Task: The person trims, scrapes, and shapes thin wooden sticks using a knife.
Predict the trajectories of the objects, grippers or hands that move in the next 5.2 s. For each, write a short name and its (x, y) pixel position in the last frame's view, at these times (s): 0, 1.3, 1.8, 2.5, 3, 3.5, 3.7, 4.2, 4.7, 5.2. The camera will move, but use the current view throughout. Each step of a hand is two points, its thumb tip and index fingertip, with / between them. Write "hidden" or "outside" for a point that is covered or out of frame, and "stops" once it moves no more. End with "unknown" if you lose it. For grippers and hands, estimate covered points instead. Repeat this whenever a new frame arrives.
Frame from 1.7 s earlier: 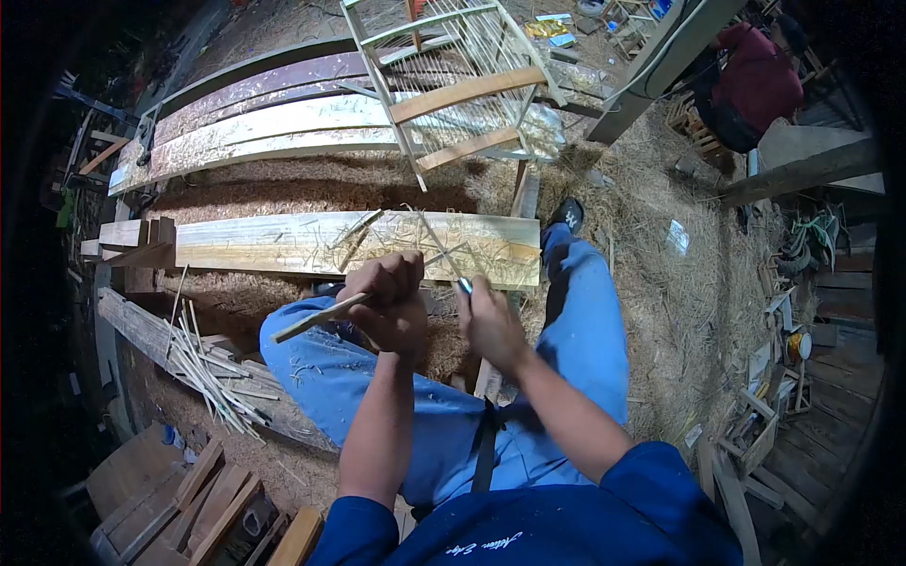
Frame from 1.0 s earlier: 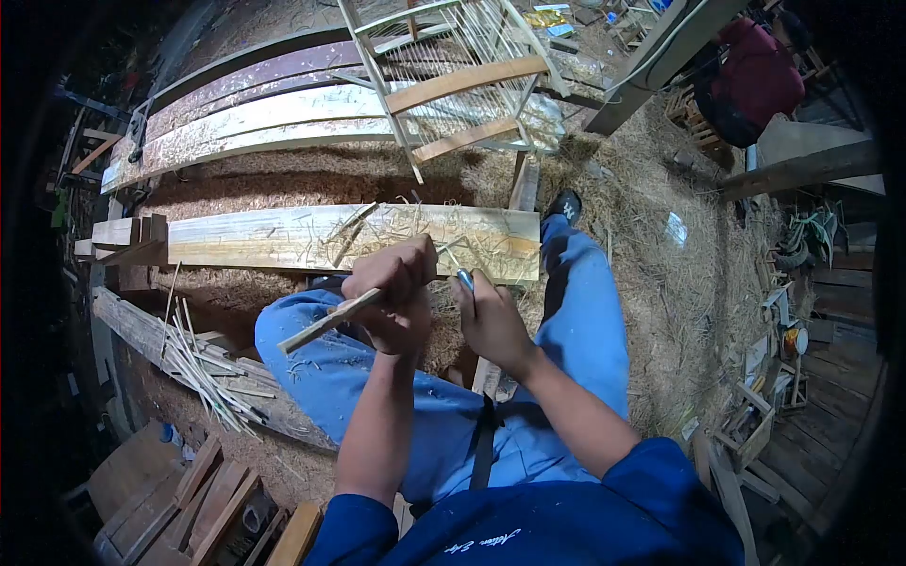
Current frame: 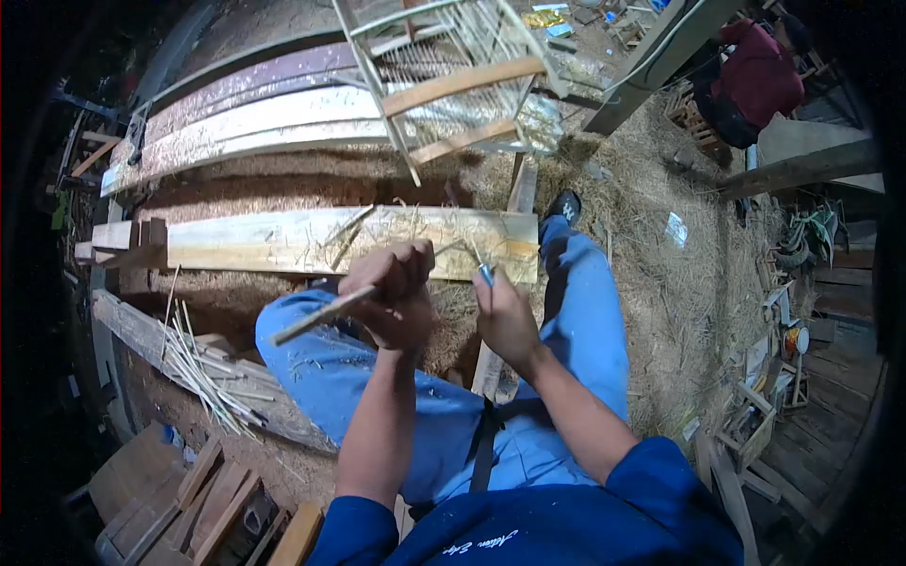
thin wooden stick: (372, 290) (359, 286) (358, 287) (329, 286) (296, 371) (293, 396) (291, 394) (283, 379) (291, 368) (297, 364)
knife with blue handle: (474, 255) (476, 261) (459, 270) (479, 262) (432, 255) (413, 276) (414, 280) (426, 281) (455, 270) (465, 266)
left hand: (330, 306)/(391, 292) (316, 313)/(377, 293) (324, 317)/(379, 293) (252, 313)/(319, 299) (225, 414)/(270, 403) (229, 442)/(270, 432) (227, 438)/(264, 429) (221, 411)/(237, 394) (222, 389)/(221, 380) (229, 386)/(201, 410)
right hand: (476, 285)/(484, 283) (480, 284)/(480, 298) (454, 310)/(452, 301) (478, 277)/(474, 299) (412, 275)/(412, 292) (397, 314)/(400, 312) (398, 319)/(400, 322) (404, 317)/(395, 313) (424, 307)/(420, 299) (432, 298)/(432, 290)

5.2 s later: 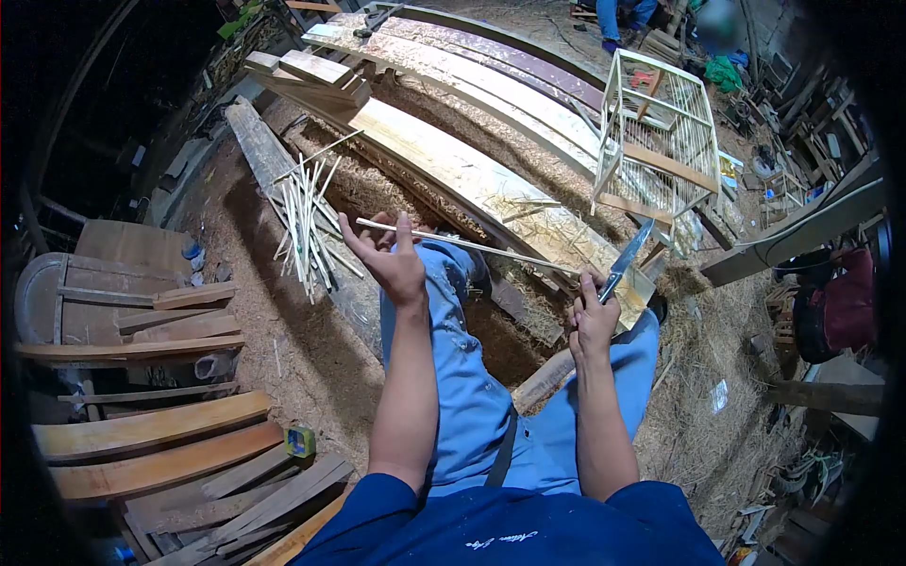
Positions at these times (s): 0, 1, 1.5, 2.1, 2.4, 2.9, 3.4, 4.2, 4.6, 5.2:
thin wooden stick: (470, 245) (448, 295) (470, 321) (450, 318) (429, 329) (430, 351) (424, 343) (420, 374) (428, 386) (423, 359)
knife with blue handle: (619, 270) (608, 262) (619, 268) (568, 261) (517, 284) (486, 280) (466, 267) (454, 287) (464, 274) (455, 288)
left hand: (402, 216)/(346, 214) (526, 283)/(520, 282) (525, 281)/(514, 282) (503, 271)/(508, 251) (472, 277)/(476, 262) (467, 290)/(467, 278) (453, 277)/(453, 273) (438, 299)/(442, 292) (442, 305)/(446, 297) (441, 291)/(452, 297)
right hand: (585, 275)/(586, 273) (569, 273)/(569, 271) (595, 271)/(588, 270) (568, 277)/(570, 254) (520, 298)/(517, 268) (501, 303)/(490, 273) (479, 289)/(470, 264) (476, 310)/(458, 281) (479, 298)/(467, 267) (479, 313)/(458, 280)

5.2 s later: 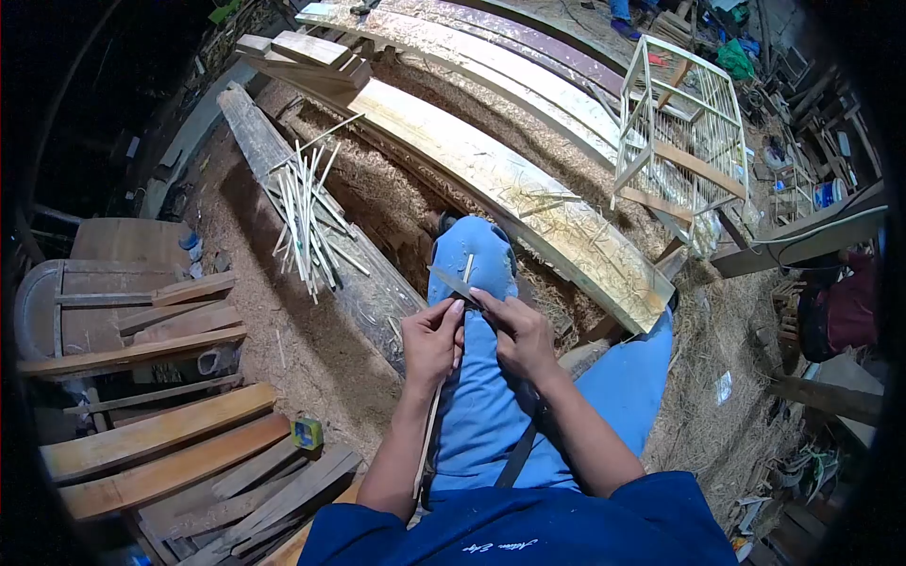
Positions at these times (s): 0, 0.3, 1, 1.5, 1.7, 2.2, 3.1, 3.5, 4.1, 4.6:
thin wooden stick: (442, 376) (442, 393) (447, 372) (450, 351) (450, 352) (448, 392) (449, 392) (447, 368) (449, 374) (450, 366)
knife with blue handle: (474, 299) (478, 296) (509, 282) (491, 260) (489, 258) (491, 262) (490, 279) (484, 283) stops
left hand: (460, 303)/(471, 308) (459, 323)/(464, 310) (468, 292)/(471, 283) (480, 267)/(475, 258) (481, 267)/(477, 258) (473, 316)/(477, 303) (465, 317)/(468, 303) (470, 288)/(478, 288) stops
right hand: (500, 324)/(478, 290) (499, 322)/(481, 288) (524, 298)/(517, 275) (499, 287)/(495, 260) (498, 280)/(493, 256) (499, 286)/(493, 260) (499, 300)/(495, 274) (497, 305)/(489, 278) stops

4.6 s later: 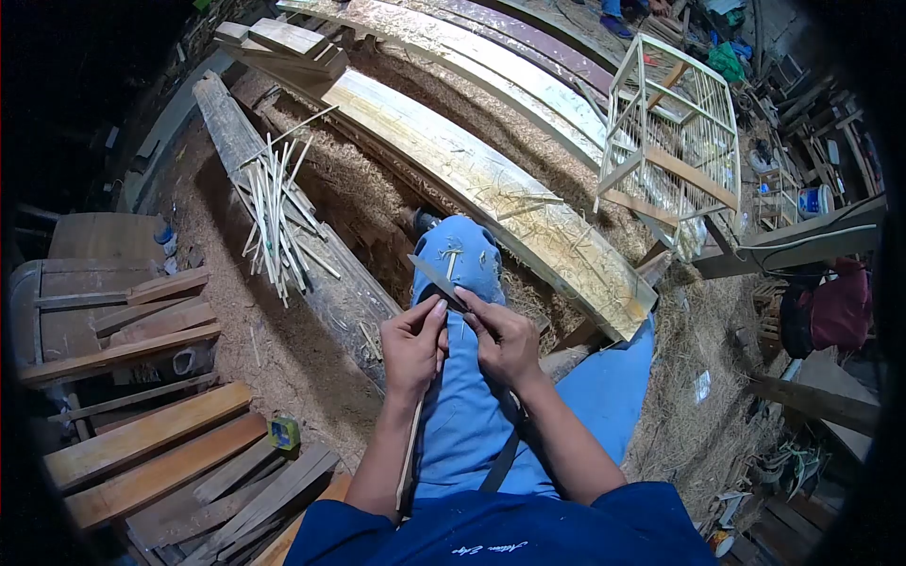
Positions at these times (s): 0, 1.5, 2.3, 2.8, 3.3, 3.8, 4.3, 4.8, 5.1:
thin wooden stick: (423, 383) (431, 412) (432, 399) (432, 427) (435, 401) (430, 422) (429, 402) (427, 421) (426, 405)
knife with blue handle: (457, 299) (471, 292) (463, 312) (475, 303) (468, 310) (470, 305) (466, 309) (465, 313) (462, 317)
left hand: (441, 304)/(446, 295) (448, 345)/(452, 329) (448, 324)/(454, 312) (448, 349)/(454, 331) (456, 324)/(461, 314) (451, 348)/(453, 329) (450, 331)/(453, 317) (443, 342)/(449, 327) (450, 328)/(460, 333)
right hand: (470, 318)/(462, 288) (479, 313)/(475, 283) (478, 332)/(469, 303) (483, 325)/(480, 297) (479, 331)/(474, 302) (481, 325)/(477, 297) (476, 332)/(468, 302) (479, 337)/(471, 308) (476, 340)/(467, 311)

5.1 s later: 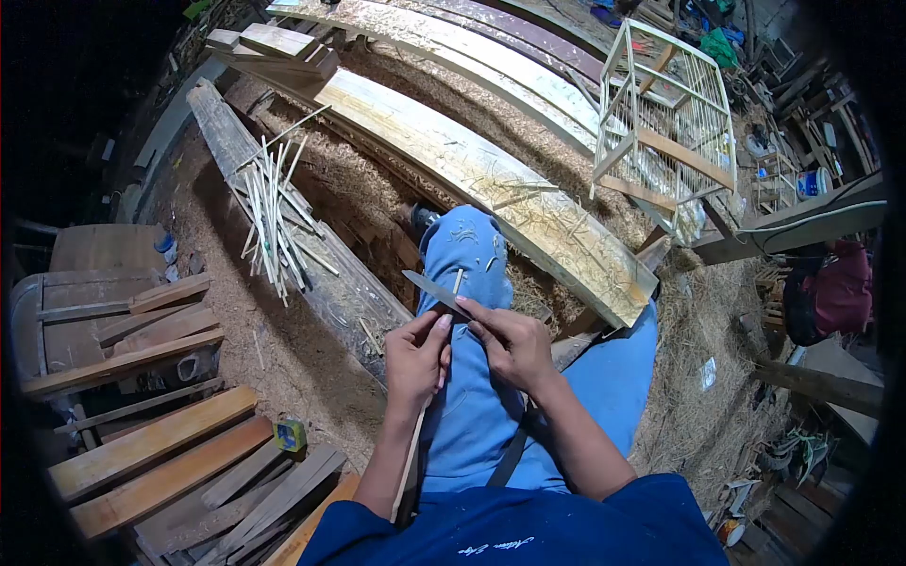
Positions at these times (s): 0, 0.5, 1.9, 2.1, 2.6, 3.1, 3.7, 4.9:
thin wooden stick: (426, 396) (424, 406) (432, 417) (434, 393) (424, 393) (425, 401) (430, 420) (432, 391)
knife with blue handle: (459, 306) (467, 290) (470, 303) (464, 301) (463, 294) (464, 297) (493, 291) (468, 313)
left hand: (447, 317)/(458, 322) (441, 336)/(447, 319) (441, 329)/(449, 318) (447, 307)/(459, 315) (440, 309)/(452, 303) (440, 316)/(448, 303) (452, 342)/(462, 331) (456, 325)/(464, 344)
right hand: (474, 329)/(463, 299) (478, 315)/(470, 286) (483, 324)/(477, 295) (481, 323)/(472, 294) (477, 317)/(468, 288) (473, 317)/(468, 288) (496, 304)/(494, 276) (479, 339)/(470, 306)

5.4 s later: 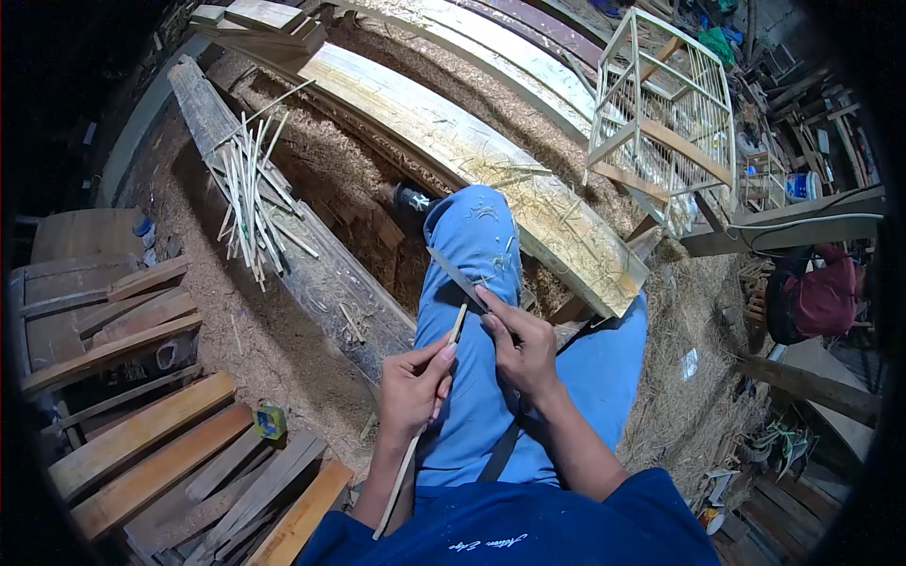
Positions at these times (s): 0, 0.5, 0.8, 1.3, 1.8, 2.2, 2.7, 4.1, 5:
thin wooden stick: (423, 422) (414, 415) (413, 412) (418, 403) (420, 391) (418, 413) (423, 385) (446, 433) (442, 370)
knife with blue handle: (478, 297) (455, 328) (459, 310) (482, 287) (460, 290) (475, 272) (459, 295) (559, 265) (493, 262)
left hand: (451, 348)/(458, 337) (437, 342)/(446, 366) (439, 339)/(448, 330) (438, 323)/(450, 307) (448, 304)/(459, 306) (451, 339)/(457, 322) (453, 305)/(456, 298) (492, 365)/(480, 334) (456, 340)/(457, 301)
right hand: (485, 317)/(483, 286) (470, 351)/(461, 320) (469, 334)/(463, 302) (496, 312)/(490, 280) (475, 317)/(466, 284) (480, 300)/(475, 267) (473, 320)/(465, 287) (518, 284)/(501, 279) (500, 280)/(487, 247)

